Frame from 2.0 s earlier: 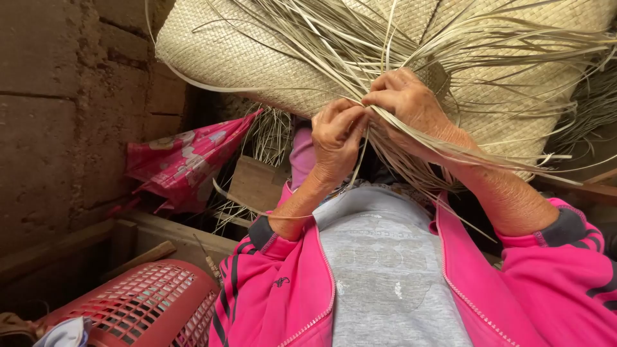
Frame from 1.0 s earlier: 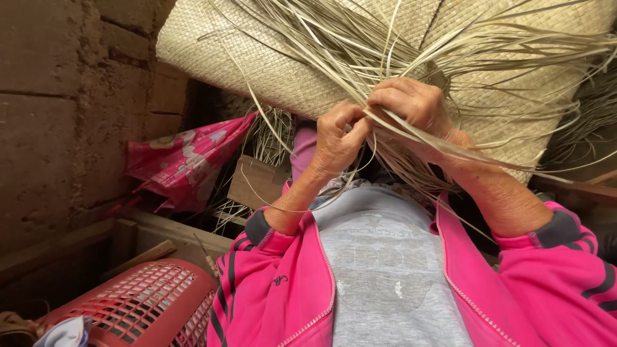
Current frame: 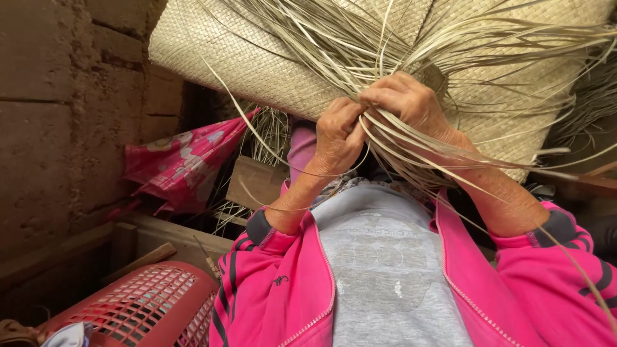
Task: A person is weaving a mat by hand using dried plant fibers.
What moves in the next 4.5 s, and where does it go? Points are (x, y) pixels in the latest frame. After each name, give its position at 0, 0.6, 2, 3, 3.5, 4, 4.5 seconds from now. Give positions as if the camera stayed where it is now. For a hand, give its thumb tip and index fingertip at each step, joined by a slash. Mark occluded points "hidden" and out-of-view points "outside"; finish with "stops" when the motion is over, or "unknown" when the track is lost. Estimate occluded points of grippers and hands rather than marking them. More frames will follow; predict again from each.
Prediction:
right hand: (360, 112)/(360, 100) (376, 128)/(374, 116) (371, 106)/(369, 100) (378, 107)/(374, 104) (370, 152)/(374, 114) (361, 109)/(382, 93) (495, 102)/(486, 90)

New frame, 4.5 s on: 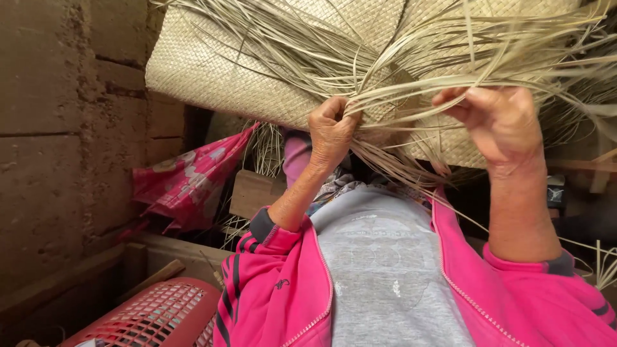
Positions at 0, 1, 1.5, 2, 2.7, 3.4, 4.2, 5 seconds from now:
left hand: (359, 108)/(356, 113) (239, 43)/(238, 44) (352, 109)/(348, 111) (357, 111)/(348, 108) (349, 108)/(348, 112) (347, 141)/(354, 159) (346, 135)/(343, 136) (344, 135)/(345, 132)
right hand: (473, 99)/(464, 88) (381, 147)/(395, 158) (370, 151)/(387, 156) (362, 108)/(350, 101) (352, 113)/(350, 112) (379, 111)/(371, 99) (356, 159)/(350, 134) (366, 141)/(347, 116)

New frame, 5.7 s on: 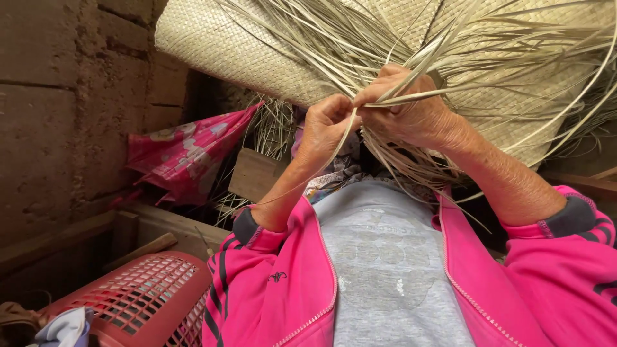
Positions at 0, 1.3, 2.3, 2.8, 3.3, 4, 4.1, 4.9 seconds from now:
left hand: (362, 119)/(358, 117) (356, 115)/(361, 111) (360, 109)/(364, 109) (373, 116)/(371, 112) (366, 106)/(370, 108) (370, 109)/(368, 113) (368, 109)/(368, 117) (378, 110)/(378, 107)
right hand: (359, 117)/(359, 109) (360, 122)/(362, 120) (366, 111)/(365, 114) (363, 112)/(364, 104) (373, 118)/(374, 119) (366, 104)/(364, 96) (374, 114)/(372, 110) (375, 99)/(369, 89)

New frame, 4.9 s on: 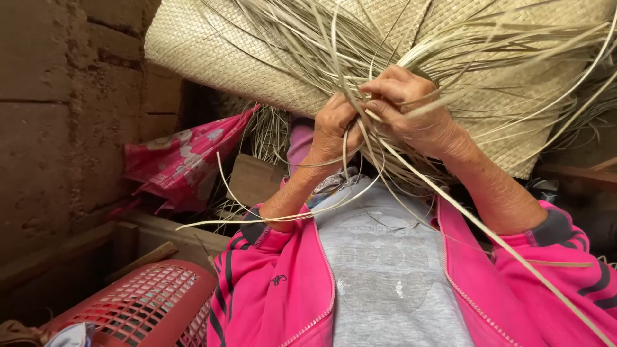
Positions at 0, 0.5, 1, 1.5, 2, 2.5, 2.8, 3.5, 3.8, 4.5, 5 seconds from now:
left hand: (372, 111)/(372, 108) (370, 112)/(370, 115) (375, 111)/(370, 112) (361, 93)/(362, 105) (360, 88)/(356, 97) (365, 93)/(362, 97) (357, 94)/(358, 101) (260, 32)/(255, 43) (366, 100)/(360, 104) (364, 87)/(352, 82) (366, 82)/(358, 83)
right hand: (369, 100)/(362, 90) (379, 119)/(375, 119) (375, 100)/(380, 99) (362, 151)/(367, 97) (355, 133)/(365, 130) (404, 119)/(415, 116) (509, 74)/outside (378, 143)/(395, 153) (378, 141)/(385, 156) (372, 101)/(365, 86) (365, 84)/(365, 78)

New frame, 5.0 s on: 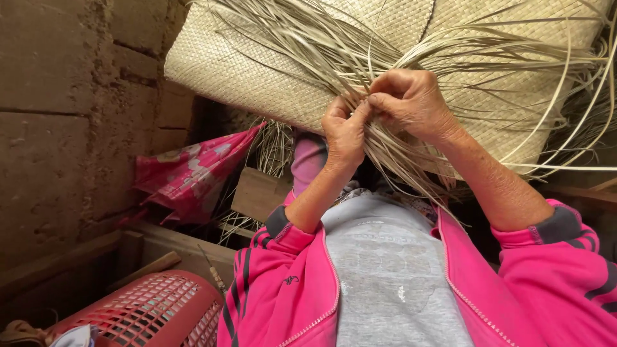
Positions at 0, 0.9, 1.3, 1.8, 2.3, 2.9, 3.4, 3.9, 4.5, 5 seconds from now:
left hand: (372, 96)/(364, 97) (372, 99)/(367, 100) (357, 88)/(366, 105) (355, 109)/(340, 98) (356, 122)/(355, 119) (355, 128)/(352, 130) (357, 131)/(356, 129) (358, 129)/(360, 124) (357, 122)/(360, 128) (360, 121)/(359, 119)
right hand: (370, 98)/(371, 92) (370, 102)/(373, 101) (322, 186)/(303, 162) (369, 153)/(368, 112) (355, 161)/(357, 120) (406, 144)/(417, 107) (389, 128)/(388, 91) (357, 119)/(357, 116) (361, 118)/(359, 118) (365, 116)/(366, 112)

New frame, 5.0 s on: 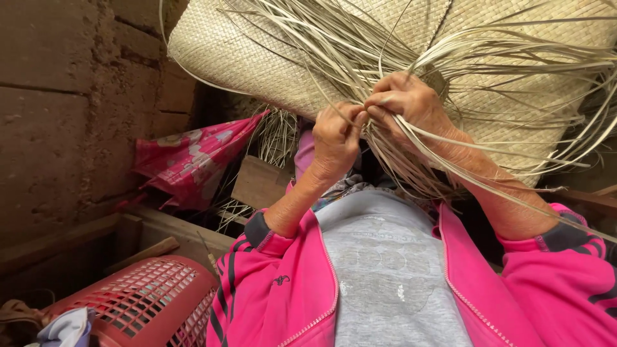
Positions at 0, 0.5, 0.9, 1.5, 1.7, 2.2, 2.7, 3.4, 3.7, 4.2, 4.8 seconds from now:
left hand: (366, 113)/(365, 111) (358, 107)/(364, 109) (372, 118)/(373, 111) (371, 111)/(369, 117) (380, 116)/(373, 119) (373, 108)/(376, 110) (374, 113)/(376, 109) (379, 112)/(376, 108) (380, 113)/(374, 112) (374, 107)/(374, 108) (384, 116)/(376, 115)
right hand: (371, 108)/(372, 104) (372, 128)/(369, 122) (369, 107)/(368, 101) (376, 122)/(374, 112) (367, 116)/(369, 105) (379, 119)/(377, 117) (378, 105)/(375, 103) (384, 117)/(381, 115) (370, 110)/(374, 101) (378, 121)/(376, 119) (389, 97)/(394, 95)

